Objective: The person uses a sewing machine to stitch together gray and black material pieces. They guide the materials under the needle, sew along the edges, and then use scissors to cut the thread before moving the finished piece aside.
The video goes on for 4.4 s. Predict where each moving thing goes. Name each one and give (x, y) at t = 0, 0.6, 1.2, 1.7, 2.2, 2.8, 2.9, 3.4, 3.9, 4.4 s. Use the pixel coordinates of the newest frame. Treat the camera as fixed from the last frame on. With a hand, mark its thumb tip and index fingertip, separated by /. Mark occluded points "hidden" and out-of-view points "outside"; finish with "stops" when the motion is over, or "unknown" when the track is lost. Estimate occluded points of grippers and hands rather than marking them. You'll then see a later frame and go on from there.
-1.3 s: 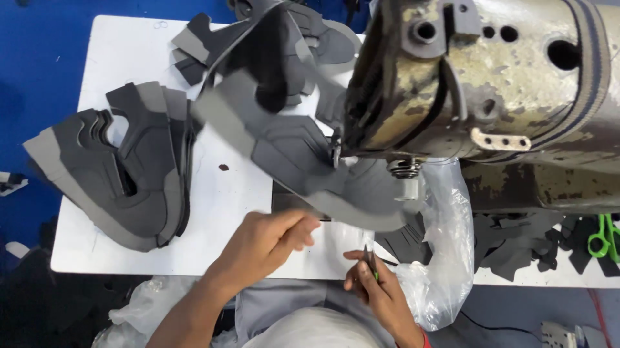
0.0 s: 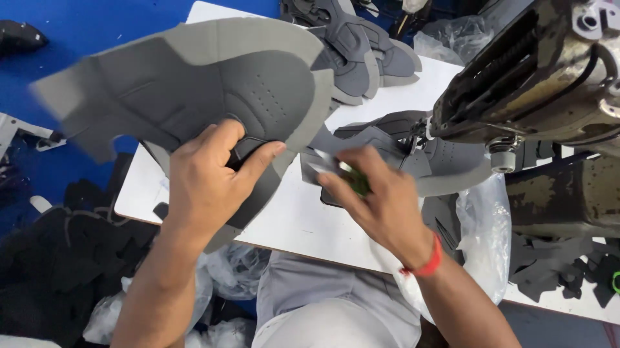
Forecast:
gray and black shoe upper: (218, 102) (237, 97) (376, 39) (349, 90) stops
gray and black shoe upper: (402, 153) (402, 153) (402, 153) (402, 153) (386, 165) (384, 155) (380, 150) (352, 110) (328, 149) (328, 149)
small green thread snips: (347, 175) (325, 165) (385, 272) hidden hidden hidden hidden hidden hidden (443, 214)
left hand: (278, 147)/(241, 149) (292, 150)/(254, 149) (348, 60)/(329, 40) (393, 131)/(389, 122) (398, 185)/(402, 203) (405, 169)/(405, 175) (402, 162)/(402, 166) (368, 122)/(369, 134) (350, 233)/(345, 238) (349, 250)/(344, 250)
right hand: (325, 180)/(341, 159) (307, 171)/(330, 162) (378, 280)/(374, 254) unknown

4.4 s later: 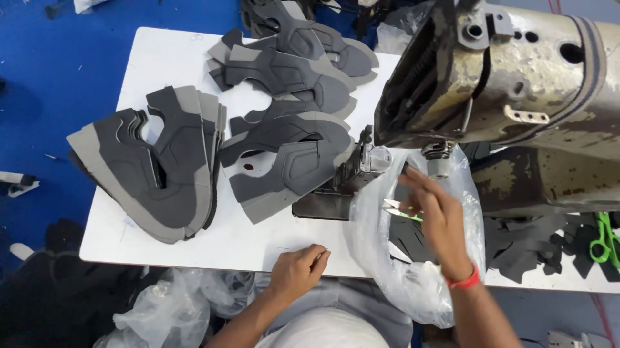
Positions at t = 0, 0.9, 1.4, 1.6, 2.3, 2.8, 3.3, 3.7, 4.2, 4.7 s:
small metal bobbin: (381, 159) (381, 159) (381, 159) (381, 159) (381, 159) (381, 159) (381, 159) (379, 158) (407, 200) (414, 194)
right hand: (421, 189)/(406, 175) (442, 162)/(429, 162) (414, 163)/(413, 159) (394, 154)/(398, 152) (405, 158)/(397, 154) (413, 157)/(402, 156) (388, 164)/(385, 152) (377, 167)/(383, 149) (407, 207)/(413, 196) (417, 212)/(419, 205)

